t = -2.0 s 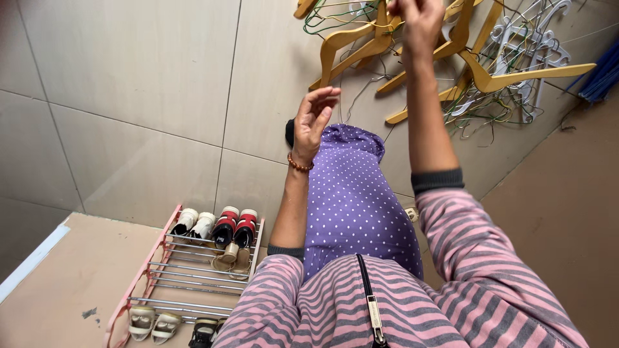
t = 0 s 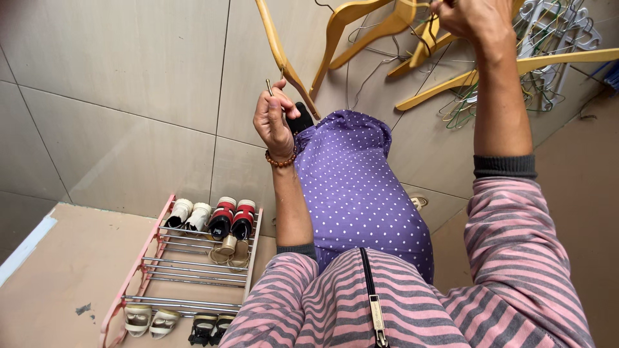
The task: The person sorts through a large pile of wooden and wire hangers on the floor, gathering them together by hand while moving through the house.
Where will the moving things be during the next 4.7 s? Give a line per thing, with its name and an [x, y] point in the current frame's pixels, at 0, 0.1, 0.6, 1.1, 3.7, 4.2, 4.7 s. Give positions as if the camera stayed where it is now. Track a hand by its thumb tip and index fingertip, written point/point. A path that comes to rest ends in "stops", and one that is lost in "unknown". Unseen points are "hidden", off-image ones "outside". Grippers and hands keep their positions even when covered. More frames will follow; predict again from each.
bunch of wooden and wire hangers: [283, 60] [285, 62] [268, 64] [267, 69] outside outside outside
right hand: [437, 7]/[444, 7] [427, 14]/[438, 13] [411, 47]/[424, 55] [471, 26]/[481, 32] unknown

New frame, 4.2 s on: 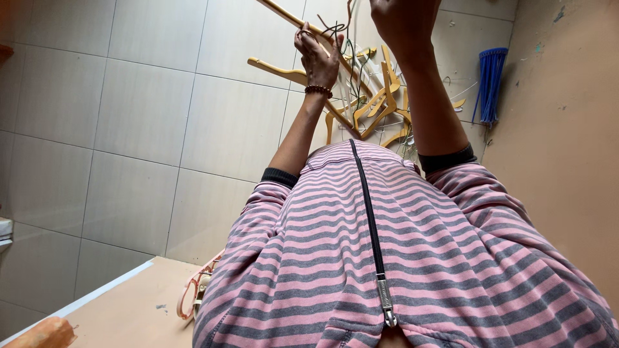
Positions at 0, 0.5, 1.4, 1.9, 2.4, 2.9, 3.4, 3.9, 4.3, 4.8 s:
bunch of wooden and wire hangers: [319, 63] [335, 68] [323, 84] [323, 87] [318, 81] [329, 72] [355, 67] [334, 75] [326, 83] [328, 79]
small white plastic hanger: hidden [368, 69] [367, 68] [367, 68] [306, 147] stops
left hand: [342, 35]/[305, 23] [337, 44]/[315, 22] [322, 57]/[313, 43] [319, 57]/[312, 48] [317, 53]/[306, 40] [339, 44]/[335, 24] [309, 15]/[308, 32] [322, 27]/[327, 35] [313, 25]/[316, 42] [314, 24]/[318, 37]

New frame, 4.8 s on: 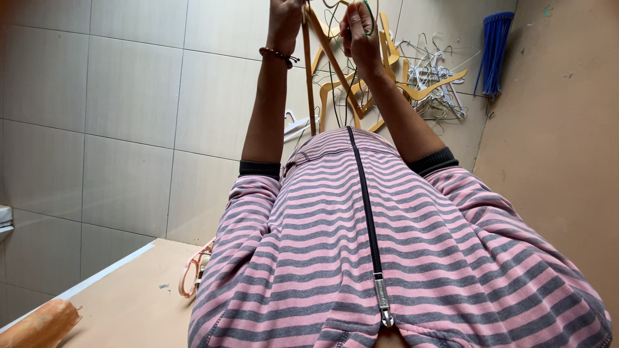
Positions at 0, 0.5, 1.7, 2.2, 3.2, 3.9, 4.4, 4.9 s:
bunch of wooden and wire hangers: [319, 48] [320, 48] [283, 59] [305, 56] [311, 63] [285, 63] [288, 49] [292, 57]
left hand: outside/[306, 1] outside/[302, 2] outside/[269, 8] [300, 4]/[311, 6] [309, 10]/[319, 17] [270, 13]/[278, 29] [273, 31]/[278, 39] [282, 57]/[287, 63]
right hand: [354, 8]/[347, 24] [353, 29]/[348, 20] [390, 39]/[391, 24] [355, 22]/[354, 4] [336, 55]/[340, 37] [416, 81]/[416, 83] [411, 95]/[412, 98] [377, 93]/[377, 97]

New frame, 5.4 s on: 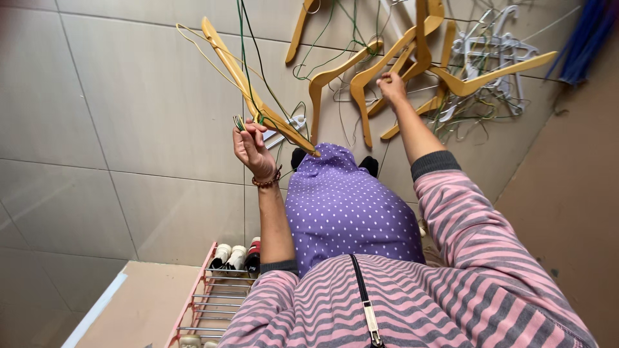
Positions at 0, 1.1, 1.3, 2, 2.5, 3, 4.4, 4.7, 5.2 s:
bunch of wooden and wire hangers: [256, 102] [238, 112] [225, 124] [100, 347] outside [214, 282] [373, 271] [336, 254] [316, 290]
tangle of green and white wire hangers: [343, 34] [364, 53] [382, 62] outside hidden hidden hidden hidden outside
wooden hanger with dark hook: [321, 80] [335, 104] [347, 97] [459, 186] outside outside hidden outside [501, 319]
wooden hanger with silver hook: [302, 19] [302, 19] [325, 22] outside stops
large white plastic hanger: [395, 17] [397, 23] [412, 20] outside hidden hidden hidden hidden outside
left hand: [241, 133]/[254, 131] [203, 150]/[212, 135] [193, 176]/[206, 161] outside outside [93, 255]/[135, 238] unknown
right hand: [375, 78]/[381, 72] [386, 68]/[394, 67] [401, 88]/[411, 85] [558, 187]/[588, 181] outside outside unknown

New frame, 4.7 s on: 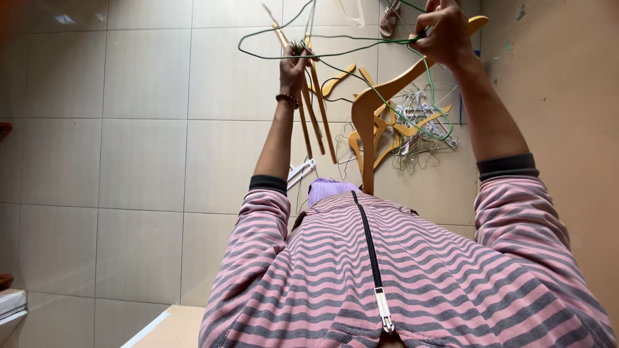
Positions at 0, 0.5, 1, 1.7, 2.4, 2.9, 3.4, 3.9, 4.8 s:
bunch of wooden and wire hangers: [309, 87] [307, 109] [319, 97] [310, 98] [313, 124] [315, 130] [313, 135] [319, 137] [320, 133]
tangle of green and white wire hangers: [377, 53] [381, 76] [403, 71] [392, 88] [384, 118] [388, 126] [377, 133] [375, 135] [401, 110]
wooden hanger with dark hook: [368, 102] [371, 116] [381, 115] [377, 119] [359, 153] [369, 148] [348, 159] [348, 166] [357, 146]
large white plastic hanger: [353, 12] [322, 121] stops
left hand: [306, 49]/[306, 48] [311, 90]/[313, 92] [319, 98]/[313, 105] [293, 85]/[298, 92] [300, 113]/[301, 115] [299, 123]/[303, 121] [301, 132]/[303, 132] [303, 139]/[303, 138] [298, 135]/[301, 133]
right hand: [414, 37]/[420, 35] [409, 65]/[414, 60] [412, 80]/[413, 73] [401, 75]/[408, 72] [399, 122]/[403, 121] [397, 114]/[407, 116] [386, 118]/[391, 119] [375, 123]/[379, 126] [399, 112]/[393, 104]

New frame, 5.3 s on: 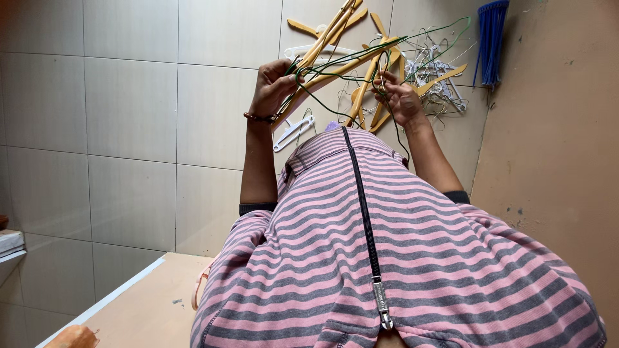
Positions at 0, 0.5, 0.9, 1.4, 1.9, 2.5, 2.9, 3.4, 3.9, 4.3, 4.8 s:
bunch of wooden and wire hangers: [314, 70] [310, 68] [319, 67] [318, 77] [328, 70] [296, 73] [313, 64] [301, 63] [294, 61] [280, 53] [282, 53]
tangle of green and white wire hangers: [406, 58] [467, 59] [436, 56] [372, 35] [398, 24] [469, 20] [415, 20] [389, 60] [369, 42] [392, 47] [376, 10]
wooden hanger with dark hook: [361, 97] [394, 109] [327, 124] hidden hidden hidden hidden hidden hidden hidden hidden
left hand: [294, 75]/[297, 72] [287, 66]/[290, 63] [303, 57]/[307, 57] [325, 56]/[327, 59] [318, 48]/[321, 51] [294, 30]/[298, 37] [307, 17]/[312, 26] [296, 19]/[293, 27] [269, 27]/[274, 30] [250, 13]/[259, 13] [274, 19]/[277, 17]
right hand: [388, 84]/[384, 73] [436, 97]/[437, 75] [382, 90]/[386, 70] [348, 78]/[352, 75] [373, 46]/[369, 34] [522, 4]/[531, 2] [446, 21]/[458, 15] [383, 96]/[384, 106] [385, 105]/[372, 105] [414, 87]/[404, 88] [397, 89]/[386, 76]

